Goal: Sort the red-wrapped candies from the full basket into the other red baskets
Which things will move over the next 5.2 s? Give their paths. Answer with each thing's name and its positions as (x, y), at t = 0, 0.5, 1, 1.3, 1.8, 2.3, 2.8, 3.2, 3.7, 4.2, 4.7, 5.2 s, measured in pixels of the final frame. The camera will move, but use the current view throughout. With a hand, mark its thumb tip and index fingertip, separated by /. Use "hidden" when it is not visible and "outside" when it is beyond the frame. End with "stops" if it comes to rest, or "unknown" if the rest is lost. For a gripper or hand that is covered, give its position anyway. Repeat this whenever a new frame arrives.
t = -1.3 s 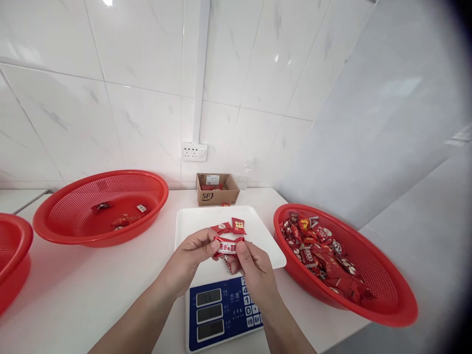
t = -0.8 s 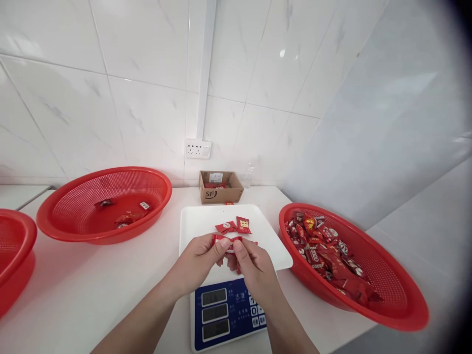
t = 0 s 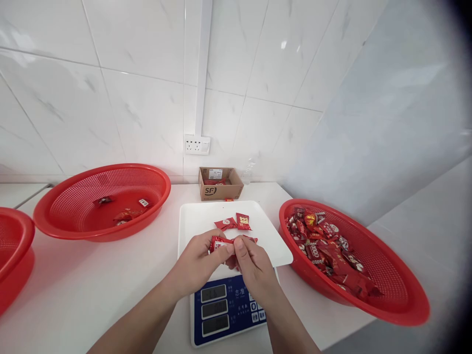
red candy with white rectangular label: (224, 245) (232, 246) (236, 249) (236, 245) (235, 243) (232, 242) (233, 246) (235, 245) (236, 243) (235, 244) (238, 261) (241, 264)
left hand: (236, 244)/(231, 257) (228, 231)/(231, 260) (231, 235)/(230, 263) (238, 243)/(234, 260) (229, 233)/(226, 254) (234, 246)/(237, 237) (238, 251)/(239, 235) (238, 249)/(236, 233) (242, 253)/(241, 248) (242, 250)/(238, 261) (239, 257)/(235, 282) (252, 271)/(239, 285)
right hand: (236, 238)/(231, 261) (238, 233)/(233, 258) (228, 246)/(226, 265) (230, 241)/(230, 265) (231, 247)/(224, 249) (238, 247)/(233, 241) (248, 249)/(240, 244) (261, 245)/(250, 238) (244, 242)/(242, 251) (243, 242)/(241, 254) (237, 263)/(224, 281) (234, 258)/(245, 287)

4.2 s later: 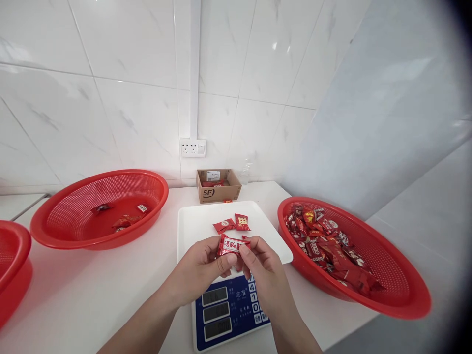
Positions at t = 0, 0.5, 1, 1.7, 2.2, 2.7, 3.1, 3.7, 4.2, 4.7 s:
red candy with white rectangular label: (233, 246) (236, 263) (239, 266) (215, 247) (209, 236) (207, 229) (208, 232) (209, 235) (206, 238) (204, 241)
left hand: (239, 252)/(237, 263) (236, 259)/(234, 284) (249, 272)/(238, 287) (229, 247)/(222, 266) (216, 231)/(217, 244) (212, 229)/(215, 236) (213, 232)/(215, 237) (215, 232)/(218, 237) (213, 234)/(212, 247) (213, 235)/(211, 251)
right hand: (240, 243)/(239, 256) (234, 265)/(223, 284) (232, 260)/(244, 289) (248, 251)/(241, 280) (297, 227)/(302, 234) (288, 234)/(288, 230) (287, 235)/(286, 231) (290, 237)/(284, 233) unknown

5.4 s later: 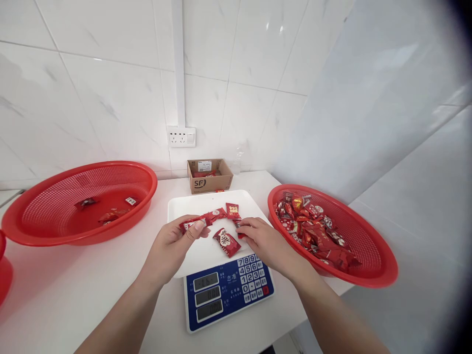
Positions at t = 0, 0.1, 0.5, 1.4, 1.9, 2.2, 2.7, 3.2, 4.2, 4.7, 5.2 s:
red candy with white rectangular label: (194, 226) (196, 227) (215, 237) (219, 252) (219, 252) (219, 251) (219, 250) (217, 237) (226, 234) stops
left hand: (202, 221)/(206, 224) (205, 222)/(209, 225) (222, 238)/(227, 247) (229, 253)/(226, 267) (227, 245)/(222, 264) (227, 243)/(220, 260) (221, 236)/(218, 260) (224, 243)/(223, 245) (220, 242)/(220, 224) (222, 242)/(223, 243) (224, 239)/(218, 244)
right hand: (245, 236)/(233, 233) (245, 235)/(233, 233) (225, 241)/(222, 240) (216, 261)/(233, 268) (212, 257)/(230, 266) (213, 257)/(230, 269) (215, 255)/(237, 270) (225, 237)/(224, 257) (221, 238)/(227, 252) (226, 246)/(236, 256) (224, 241)/(234, 253)

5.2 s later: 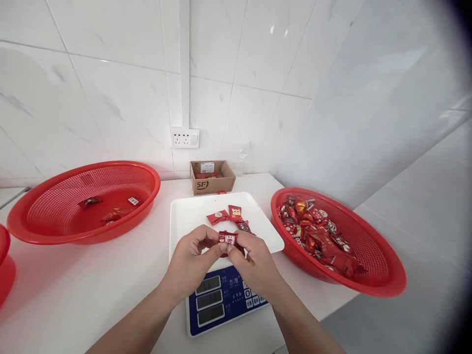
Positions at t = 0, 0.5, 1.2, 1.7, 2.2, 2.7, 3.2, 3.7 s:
red candy with white rectangular label: (228, 239) (221, 243) (225, 242) (223, 249) (234, 258) (243, 348) outside (213, 345)
left hand: (228, 242)/(221, 247) (232, 245)/(227, 256) (229, 240)/(228, 260) (221, 230)/(226, 264) (234, 250)/(230, 280) (245, 327)/outside outside (219, 339)/outside
right hand: (228, 244)/(238, 257) (231, 241)/(232, 259) (231, 242)/(228, 254) (227, 241)/(223, 266) (230, 253)/(228, 278) outside outside (220, 335)/outside

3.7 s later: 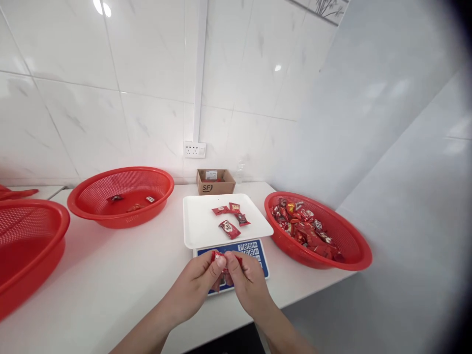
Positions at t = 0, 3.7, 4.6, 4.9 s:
red candy with white rectangular label: (221, 261) (232, 211) (219, 214) (215, 217)
red and black candy: (243, 219) hidden (247, 218) (231, 217)
red plastic basket: (24, 248) (63, 257) (105, 230) (105, 230)
left hand: (225, 254)/(220, 281) (83, 193)/(70, 184) (221, 226)/(222, 218) (211, 222)/(215, 224)
right hand: (226, 251)/(225, 282) (232, 210)/(226, 210) (244, 221)/(238, 217) (234, 222)/(226, 219)

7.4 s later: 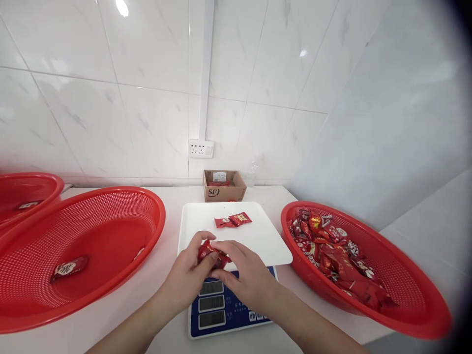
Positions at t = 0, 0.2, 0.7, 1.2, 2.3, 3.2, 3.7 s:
red and black candy: (213, 255) (163, 236) (142, 252) (118, 271) stops
red candy with small white oval: (224, 221) (224, 221) (220, 224) (228, 244) (136, 249) stops
red candy with yellow label: (240, 218) (240, 218) (240, 218) (240, 218) (217, 242) (223, 258) (229, 251)
left hand: (219, 248)/(217, 242) (168, 228)/(164, 218) (170, 231)/(168, 220) (231, 238)/(219, 251) (230, 246)/(227, 225) (235, 270)/(227, 232) (229, 250)/(229, 266)
right hand: (216, 271)/(210, 248) (227, 241)/(221, 228) (224, 226)/(220, 230) (231, 239)/(225, 235) (236, 260)/(224, 252) (221, 253)/(233, 268) (236, 238)/(241, 260)

